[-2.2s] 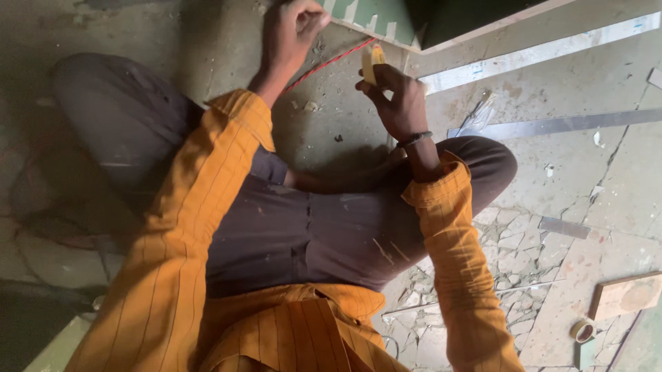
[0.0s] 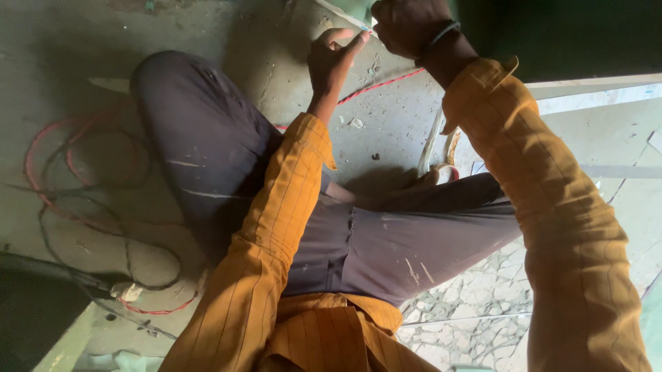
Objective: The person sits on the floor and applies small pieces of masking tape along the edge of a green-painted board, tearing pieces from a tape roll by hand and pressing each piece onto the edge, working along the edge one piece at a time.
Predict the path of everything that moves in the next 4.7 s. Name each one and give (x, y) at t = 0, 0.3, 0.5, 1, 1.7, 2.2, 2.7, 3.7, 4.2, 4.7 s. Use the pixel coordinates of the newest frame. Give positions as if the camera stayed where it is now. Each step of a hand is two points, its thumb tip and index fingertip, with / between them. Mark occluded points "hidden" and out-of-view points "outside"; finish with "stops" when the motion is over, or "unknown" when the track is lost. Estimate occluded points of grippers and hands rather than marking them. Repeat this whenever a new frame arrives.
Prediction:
masking tape roll: hidden (386, 27) (387, 36) (400, 49) (384, 61) (402, 52) (405, 43) (406, 30) (411, 12) (413, 11)
left hand: (376, 17)/(354, 17) (385, 25)/(365, 16) (372, 26)/(363, 29) (357, 35)/(362, 54) (382, 28)/(376, 51) (367, 33)/(367, 39) (374, 27)/(367, 29) (368, 9)/(367, 22) (374, 7)/(368, 5) (382, 12)/(384, 24)

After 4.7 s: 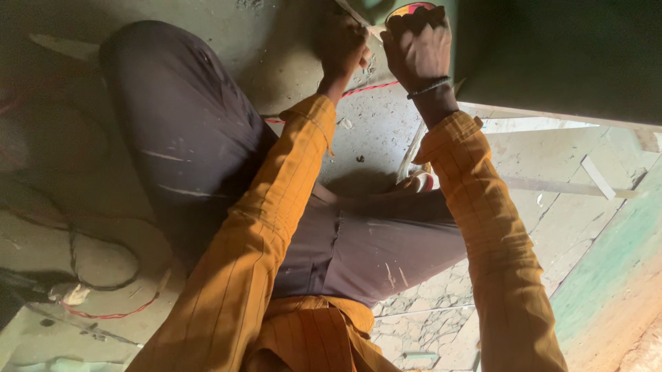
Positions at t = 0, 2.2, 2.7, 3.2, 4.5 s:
masking tape roll: (411, 16) outside (390, 62) (351, 56) outside
left hand: (378, 8)/(378, 21) outside (378, 35)/(369, 31) (332, 26)/(337, 23) outside
right hand: (375, 21)/(386, 1) outside (381, 74)/(381, 59) (343, 68)/(345, 48) (357, 1)/outside

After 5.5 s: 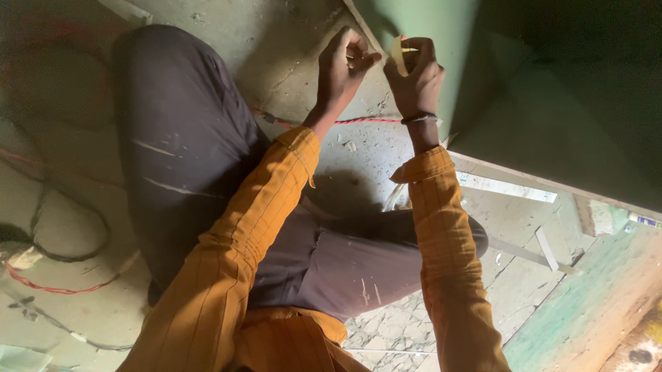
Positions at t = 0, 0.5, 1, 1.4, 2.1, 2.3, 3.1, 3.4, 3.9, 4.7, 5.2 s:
masking tape roll: (401, 56) (398, 31) (407, 23) (406, 24) (406, 23) (407, 20) (400, 120) (369, 107) (368, 100) (328, 127) (327, 132)
left hand: (389, 43)/(371, 38) (364, 31)/(362, 35) (372, 23)/(365, 19) (372, 32)/(372, 10) (394, 29)/(385, 20) (393, 26)/(387, 20) (356, 37)/(343, 45) (375, 88)/(374, 80) (364, 109)/(371, 79) (327, 104)/(363, 98) (329, 107)/(356, 103)
right hand: (388, 53)/(408, 38) (383, 37)/(394, 9) (382, 28)/outside (382, 29)/outside (386, 31)/outside (391, 28)/outside (407, 133)/(421, 116) (363, 126)/(378, 111) (360, 123)/(372, 104) (348, 128)/(339, 121) (344, 129)/(338, 128)

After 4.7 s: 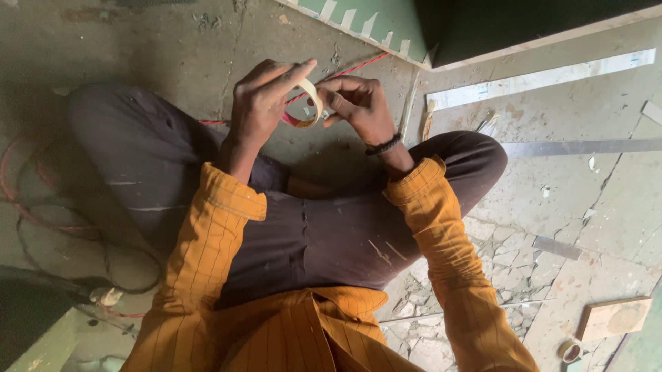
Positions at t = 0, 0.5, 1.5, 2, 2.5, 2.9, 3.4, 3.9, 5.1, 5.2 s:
masking tape roll: (302, 103) (303, 109) (296, 105) (296, 105) (304, 86) (298, 71) (335, 85) (337, 81) outside outside
left hand: (288, 83)/(310, 59) (289, 84)/(305, 67) (286, 80)/(298, 64) (283, 79)/(297, 62) (275, 69)/(292, 47) (282, 59)/(281, 36) (324, 66)/(316, 66) (317, 54)/(303, 45) outside outside
right hand: (326, 95)/(317, 92) (323, 98)/(319, 100) (316, 104)/(311, 98) (321, 96)/(314, 97) (351, 77)/(342, 76) (320, 97)/(317, 82) (331, 108)/(329, 99) (333, 97)/(335, 95) outside outside

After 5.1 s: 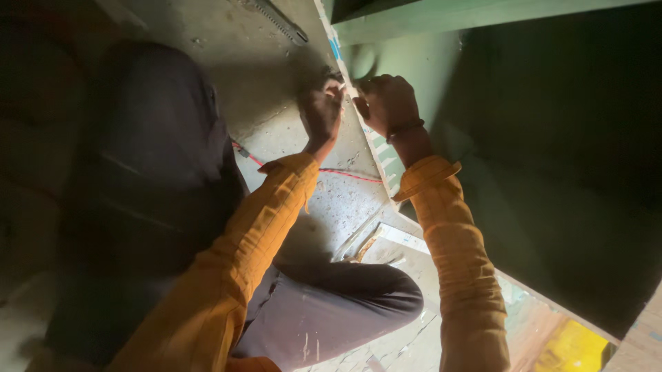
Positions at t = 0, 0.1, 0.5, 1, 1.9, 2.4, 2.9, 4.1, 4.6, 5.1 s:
masking tape roll: (367, 95) (368, 94) (370, 95) (370, 92) (379, 93) (384, 89) (399, 119) (364, 80) (355, 72) (358, 75)
left hand: (346, 78)/(344, 82) (344, 73)/(347, 75) (344, 87)/(345, 68) (347, 95)/(351, 73) (367, 86)/(356, 80) (372, 79)/(352, 69) (356, 83)/(336, 73) (333, 59)/(328, 62) (332, 55)/(330, 55) (339, 60)/(329, 46)
right hand: (351, 100)/(359, 94) (354, 99)/(362, 91) (360, 95)/(366, 86) (356, 94)/(363, 88) (363, 88)/(381, 93) (368, 81)/(382, 86) (393, 125)/(388, 114) (345, 79)/(358, 74) (333, 66)/(345, 66) (337, 71)/(350, 69)

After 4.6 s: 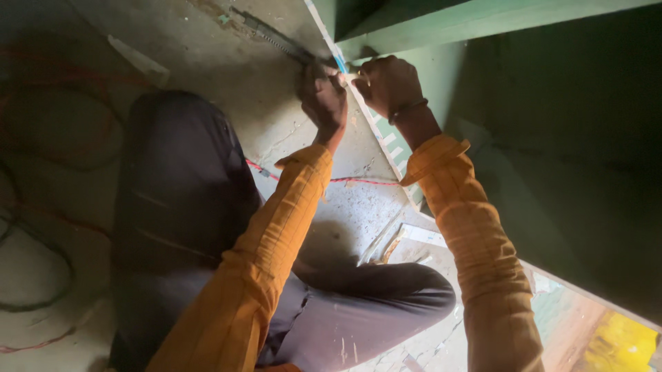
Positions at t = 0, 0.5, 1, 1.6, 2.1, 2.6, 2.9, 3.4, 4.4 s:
masking tape roll: (363, 77) (366, 80) (368, 79) (366, 78) (370, 71) (387, 70) (396, 69) (416, 201) (399, 184)
left hand: (337, 61)/(335, 61) (345, 66)/(334, 53) (351, 84)/(354, 59) (351, 76)/(352, 67) (360, 63)/(355, 62) (366, 54)/(351, 64) (367, 47)/(348, 64) (333, 60)/(331, 53) (326, 46)/(313, 40)
right hand: (341, 74)/(353, 72) (345, 79)/(357, 74) (347, 76)/(354, 69) (347, 75)/(357, 64) (353, 59)/(364, 60) (349, 59)/(363, 59) (378, 44)/(399, 51) (416, 187)/(414, 186) (409, 175)/(398, 179)

